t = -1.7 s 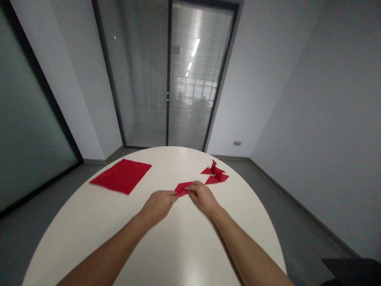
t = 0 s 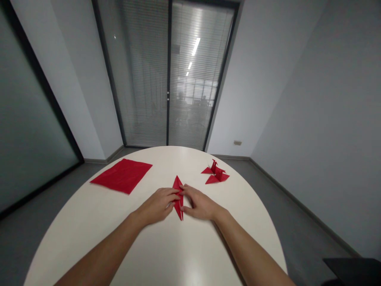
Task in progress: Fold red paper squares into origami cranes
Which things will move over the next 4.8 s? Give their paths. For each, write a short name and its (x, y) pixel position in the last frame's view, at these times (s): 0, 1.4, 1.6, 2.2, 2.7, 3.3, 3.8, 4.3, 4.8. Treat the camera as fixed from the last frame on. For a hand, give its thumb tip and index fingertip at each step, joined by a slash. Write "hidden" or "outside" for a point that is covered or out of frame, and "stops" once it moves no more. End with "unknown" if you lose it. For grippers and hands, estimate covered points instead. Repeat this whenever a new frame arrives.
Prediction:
partly folded red origami paper: (179, 197) (174, 193) (174, 193) (174, 193) (174, 192) (174, 188) stops
left hand: (173, 203)/(182, 200) (173, 195)/(176, 198) (173, 195)/(175, 197) (172, 195)/(176, 195) (170, 203)/(176, 201) (171, 201)/(171, 188) (172, 197)/(180, 181) (177, 201)/(181, 189) (177, 200)/(181, 191)
right hand: (182, 210)/(177, 195) (185, 200)/(180, 199) (186, 199)/(178, 196) (191, 203)/(188, 208) (187, 198)/(186, 200) (175, 211)/(177, 190) (173, 214)/(176, 189) (179, 215)/(182, 192) (187, 198)/(187, 200)

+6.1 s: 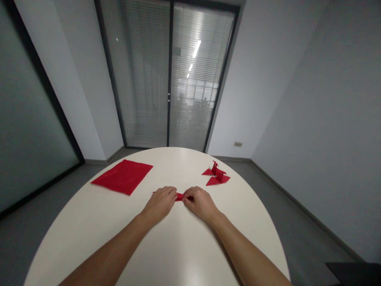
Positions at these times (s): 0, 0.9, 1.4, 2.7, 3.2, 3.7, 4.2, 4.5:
right hand: (187, 198)/(183, 201) (187, 199)/(183, 201) (187, 199)/(183, 200) (192, 197)/(187, 198) (190, 198)/(185, 199) (189, 201)/(184, 193) (187, 201)/(184, 199) (189, 201)/(187, 201)

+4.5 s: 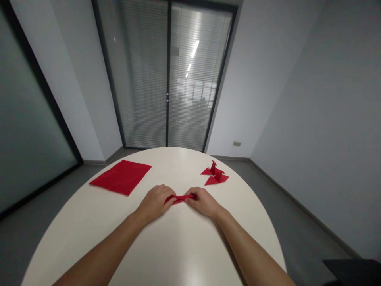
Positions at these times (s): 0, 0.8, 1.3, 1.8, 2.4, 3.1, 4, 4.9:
partly folded red origami paper: (176, 199) (176, 200) (177, 199) (174, 200) (176, 196) (177, 191) stops
left hand: (175, 198)/(175, 199) (172, 200)/(175, 202) (169, 203)/(177, 204) (168, 200)/(175, 203) (174, 212)/(179, 198) (177, 207)/(179, 192) (181, 211)/(181, 194) (182, 211)/(185, 198)
right hand: (187, 200)/(184, 200) (187, 199)/(180, 200) (187, 201)/(181, 203) (189, 201)/(184, 202) (181, 208)/(176, 201) (190, 197)/(188, 193) (194, 195)/(192, 198) (191, 200)/(186, 200)

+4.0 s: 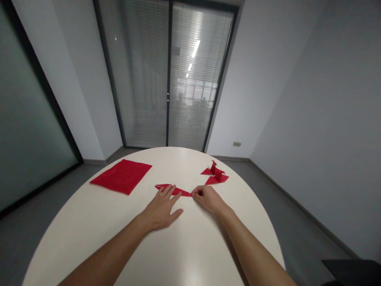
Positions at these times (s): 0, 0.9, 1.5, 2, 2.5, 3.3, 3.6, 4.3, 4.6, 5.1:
partly folded red origami paper: (177, 191) (177, 189) (177, 189) (182, 197) (180, 199) (182, 201) (182, 203) stops
left hand: (181, 211)/(181, 194) (182, 211)/(185, 197) (180, 204)/(181, 192) (177, 208)/(185, 197) (175, 205)/(180, 194) (174, 205)/(181, 200) (174, 204)/(181, 202) (175, 210)/(184, 201) stops
right hand: (195, 195)/(192, 197) (191, 199)/(186, 199) (190, 201)/(187, 203) (186, 207)/(182, 201) (186, 211)/(178, 199) (187, 200)/(179, 192) (185, 202)/(179, 193) (181, 203)/(177, 187) stops

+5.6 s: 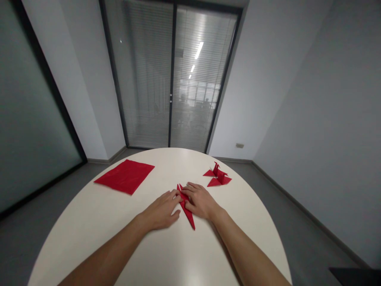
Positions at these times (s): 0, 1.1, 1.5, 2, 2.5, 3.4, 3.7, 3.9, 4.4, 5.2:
left hand: (178, 211)/(183, 206) (177, 207)/(181, 201) (180, 204)/(184, 191) (179, 205)/(184, 192) (180, 204)/(185, 203) (180, 208)/(185, 204) (180, 200)/(182, 202) (180, 199)/(181, 201) (177, 198)/(182, 188) (179, 198)/(183, 196)
right hand: (186, 202)/(180, 194) (187, 204)/(182, 185) (187, 199)/(181, 191) (192, 200)/(184, 190) (191, 201)/(184, 198) (190, 200)/(184, 200) (191, 202)/(186, 201) (189, 199)/(187, 200) (187, 198)/(181, 187) (185, 197)/(179, 194)

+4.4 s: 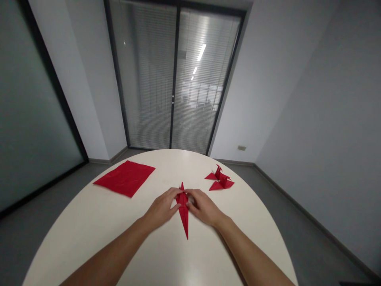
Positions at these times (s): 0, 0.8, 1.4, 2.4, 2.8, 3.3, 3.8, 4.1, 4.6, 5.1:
partly folded red origami paper: (183, 209) (184, 208) (186, 202) (186, 212) (186, 216) (193, 218) (194, 220) (194, 221) (192, 217) (188, 207)
left hand: (179, 204)/(184, 193) (181, 204)/(185, 202) (180, 200)/(184, 200) (183, 203)/(184, 204) (179, 206)/(184, 207) (183, 211)/(187, 210) (183, 212)/(187, 213) (184, 215)/(188, 218) (183, 222)/(190, 217) (179, 212)/(187, 204)
right hand: (189, 204)/(183, 192) (187, 203)/(181, 200) (190, 203)/(182, 198) (189, 203)/(188, 204) (190, 206)/(187, 205) (196, 207)/(187, 208) (197, 209)/(187, 212) (197, 212)/(188, 213) (195, 207)/(186, 207) (190, 218)/(183, 204)

